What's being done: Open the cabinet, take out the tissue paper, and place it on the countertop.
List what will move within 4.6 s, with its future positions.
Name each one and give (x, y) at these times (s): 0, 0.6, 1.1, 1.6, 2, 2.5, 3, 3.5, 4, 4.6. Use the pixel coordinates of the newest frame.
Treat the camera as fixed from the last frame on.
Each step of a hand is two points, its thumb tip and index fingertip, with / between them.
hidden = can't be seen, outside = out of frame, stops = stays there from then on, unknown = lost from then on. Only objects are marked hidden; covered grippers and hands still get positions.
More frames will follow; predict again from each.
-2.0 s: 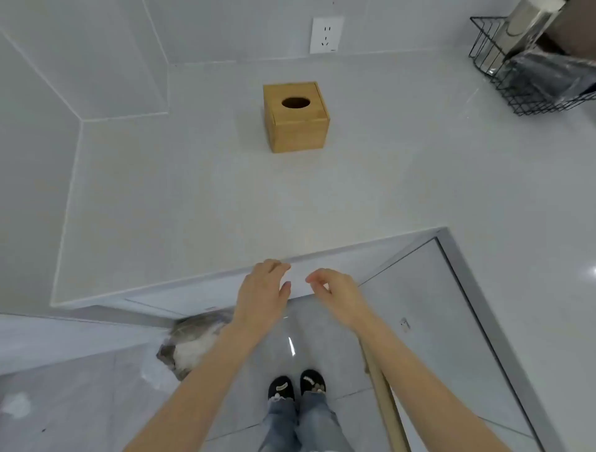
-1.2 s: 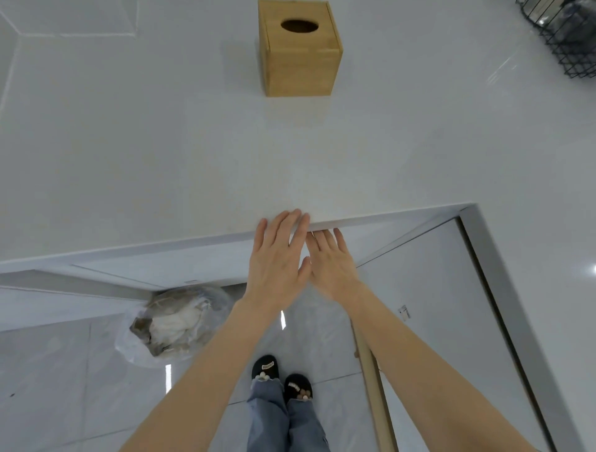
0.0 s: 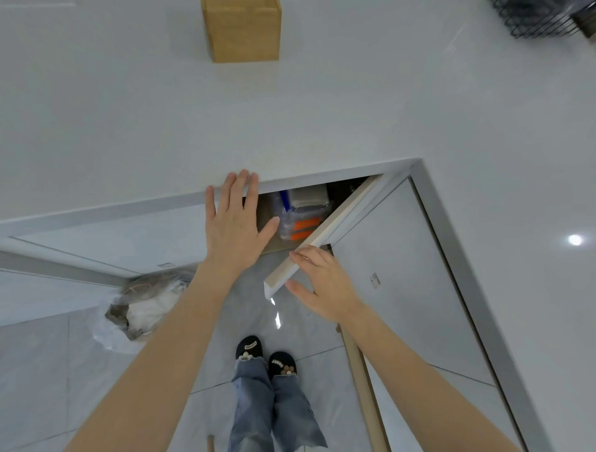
white cabinet door: (326, 233) (349, 260) (367, 256) (382, 255) (382, 255) (382, 255) (382, 255) (382, 255) (382, 255) hidden
clear plastic tissue bag: (307, 198) (307, 198) (307, 198) (307, 198) (317, 198) (320, 204) (321, 213) (353, 227) (345, 96) (301, 88)
white tissue stack: hidden hidden hidden hidden hidden hidden hidden (319, 222) (295, 101) (272, 94)
white tissue stack: hidden hidden hidden hidden hidden hidden hidden (367, 235) (387, 99) (327, 88)
left hand: (274, 215)/(250, 177) (315, 219)/(287, 179) (319, 222)/(295, 186) (311, 205)/(298, 171) (306, 201)/(301, 171) (305, 199)/(301, 170) (304, 204)/(297, 172) (310, 189)/(298, 183) (266, 83)/(258, 74) (247, 73)/(222, 69)
right hand: (287, 279)/(290, 254) (365, 297)/(359, 282) (391, 297)/(399, 278) (338, 234)/(336, 223) (321, 210)/(319, 217) (326, 223)/(323, 221) (323, 223)/(329, 226) (391, 221)/(387, 223) (421, 44)/(415, 60) (355, 67)/(358, 59)

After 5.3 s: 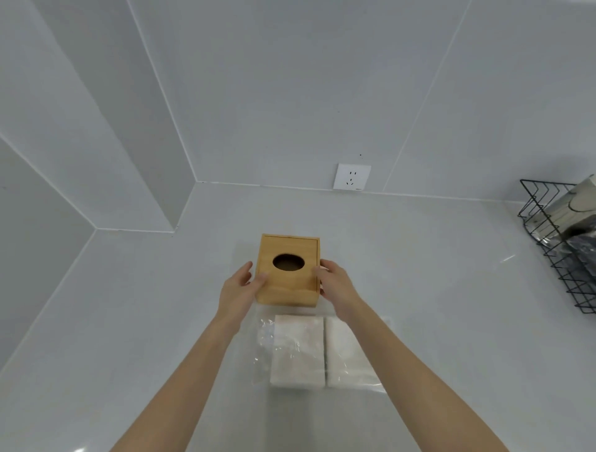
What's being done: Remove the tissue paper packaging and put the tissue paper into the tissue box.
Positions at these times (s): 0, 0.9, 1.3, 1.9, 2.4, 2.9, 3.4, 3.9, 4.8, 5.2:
wooden tissue box: (289, 270) (219, 268) stops
clear plastic tissue bag: (321, 352) (321, 352) (324, 350) (329, 309) (320, 292) (322, 261) (322, 289) (319, 305) (315, 335) (322, 310)
white tissue stack: (298, 350) (298, 350) (296, 350) (304, 316) (295, 294) (297, 259) (300, 253) stops
white tissue stack: (349, 356) (349, 356) (351, 351) (355, 307) (343, 297) (341, 267) (343, 258) stops
left hand: (267, 273)/(255, 262) (212, 268)/(196, 241) (300, 333)/(298, 303) (297, 273)/(294, 275) (298, 265)/(295, 272) (297, 238)/(299, 238) (292, 331)/(292, 332) (286, 357)/(291, 328) (288, 402)/(284, 378) (310, 322)/(300, 286)
right hand: (312, 270)/(310, 263) (279, 274)/(274, 264) (370, 327)/(373, 304) (368, 281)/(367, 276) (364, 276)/(365, 273) (383, 252)/(385, 248) (403, 344)/(383, 341) (353, 367)/(349, 338) (355, 395)/(348, 385) (329, 320)/(347, 288)

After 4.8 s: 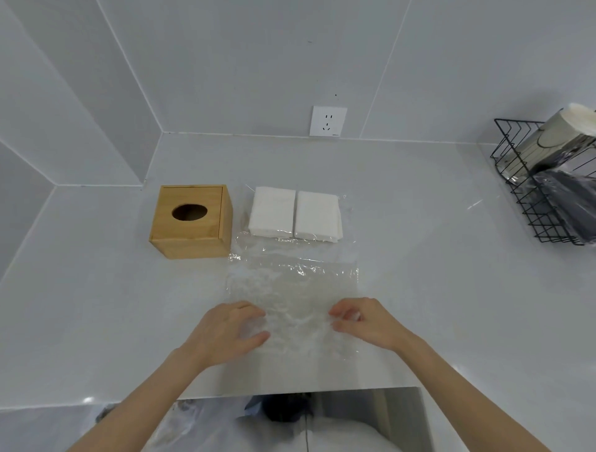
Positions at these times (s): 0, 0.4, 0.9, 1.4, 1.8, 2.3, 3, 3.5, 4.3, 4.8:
clear plastic tissue bag: (293, 272) (300, 249) (300, 249) (300, 249) (300, 249) (300, 249) (300, 249) (301, 248) (303, 249) (304, 238)
left hand: (269, 332)/(266, 314) (288, 262)/(278, 231) (293, 245)/(291, 217) (203, 232)/(194, 188) (181, 241)/(182, 210) (169, 192)/(172, 188) (168, 152)/(136, 138) (283, 304)/(285, 289) (293, 289)/(289, 294) (301, 263)/(305, 258)
right hand: (333, 323)/(327, 316) (308, 261)/(325, 231) (322, 240)/(336, 210) (225, 208)/(224, 176) (206, 243)/(200, 214) (192, 193)/(189, 189) (220, 164)/(226, 163) (310, 288)/(305, 283) (310, 286)/(311, 292) (292, 271)/(280, 266)

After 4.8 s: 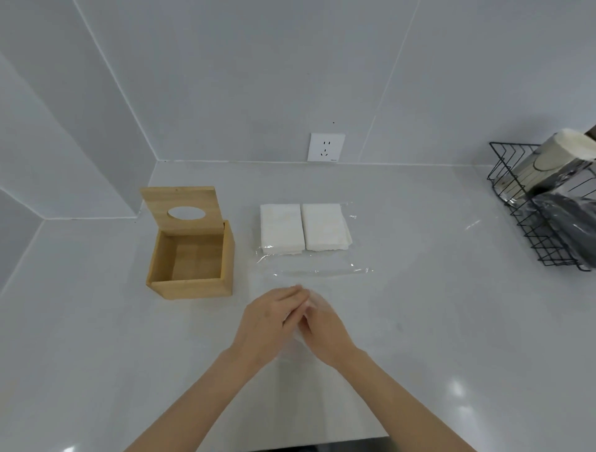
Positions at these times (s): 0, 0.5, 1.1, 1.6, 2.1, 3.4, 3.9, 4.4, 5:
clear plastic tissue bag: (307, 272) (324, 277) (320, 285) (317, 281) (323, 286) (317, 278) (321, 281) (321, 289) (321, 289)
white tissue stack: (281, 228) (281, 228) (281, 225) (281, 226) (286, 243) (298, 311) (311, 366) (273, 316) (188, 246)
left hand: (306, 303)/(309, 294) (313, 323)/(317, 298) (265, 245)/(257, 235) (262, 256)/(269, 262) (264, 253)/(267, 260) (267, 316)/(278, 319) (261, 320)/(271, 322) (236, 309)/(245, 319) (165, 235)/(174, 238)
right hand: (296, 308)/(283, 302) (277, 258)/(285, 236) (282, 264)/(280, 244) (305, 264)/(284, 235) (295, 262)/(285, 257) (307, 307)/(312, 306) (317, 350)/(314, 353) (277, 300)/(267, 300) (198, 230)/(205, 234)

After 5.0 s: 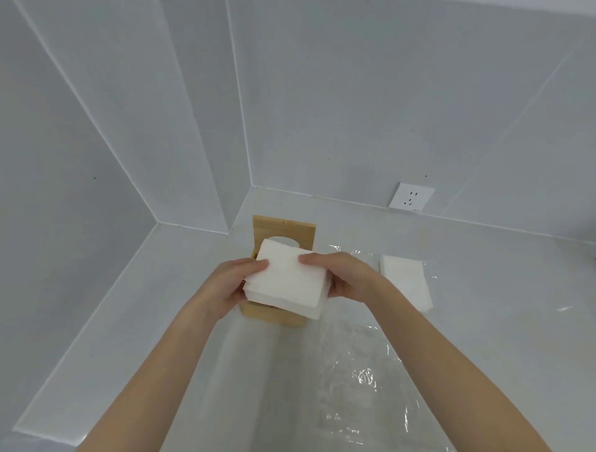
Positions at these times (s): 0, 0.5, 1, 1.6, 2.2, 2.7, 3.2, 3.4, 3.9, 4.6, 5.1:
clear plastic tissue bag: (377, 345) (377, 345) (377, 345) (377, 345) (377, 345) (377, 345) (377, 345) (377, 345) (381, 337) (384, 341) (384, 330)
white tissue stack: (287, 278) (276, 274) (281, 282) (282, 284) (282, 289) (283, 290) (282, 289) (289, 290) stops
left hand: (268, 264)/(273, 266) (258, 263)/(254, 264) (266, 275)/(258, 278) (268, 281)/(258, 274) (265, 274)/(257, 275) (253, 289)/(260, 269) (264, 291)/(264, 273) (292, 286)/(281, 269) (377, 436)/(388, 372) (395, 384)/(383, 387) (425, 389)/(419, 390)
right hand: (298, 265)/(300, 268) (299, 280)/(309, 281) (306, 269)/(310, 273) (305, 283)/(308, 281) (311, 284)/(307, 282) (311, 298)/(311, 279) (302, 295)/(298, 280) (338, 284)/(329, 277) (389, 423)/(398, 358) (410, 414)/(394, 402) (388, 332)/(399, 307)

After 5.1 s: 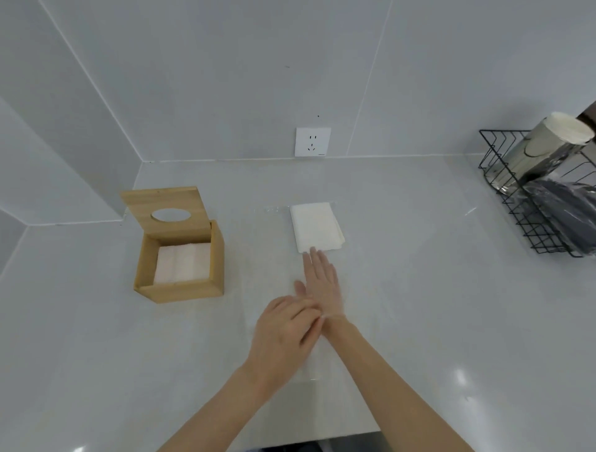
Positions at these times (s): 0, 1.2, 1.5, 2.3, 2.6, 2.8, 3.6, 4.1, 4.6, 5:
clear plastic tissue bag: (303, 275) (292, 294) (294, 296) (288, 273) (291, 275) (288, 274) (289, 275) (282, 273) (284, 274) (282, 250)
white tissue stack: (317, 226) (302, 262) (303, 288) (298, 266) (304, 277) (299, 273) (300, 337) (299, 348) (303, 361) (275, 317)
left hand: (320, 315)/(319, 318) (273, 259)/(265, 252) (260, 264)/(263, 253) (266, 265)/(269, 260) (279, 267)/(273, 255) (284, 267)/(282, 251) (292, 256)/(291, 248) (261, 308)/(263, 298) (261, 295)/(270, 310) (269, 299)/(272, 299)
right hand: (298, 275)/(307, 249) (288, 282)/(308, 264) (297, 327)/(307, 293) (298, 296)/(303, 270) (295, 309)/(306, 281) (279, 286)/(308, 260) (294, 338)/(295, 288) (286, 342)/(288, 318) (290, 361)/(293, 345) (274, 310)/(265, 297)

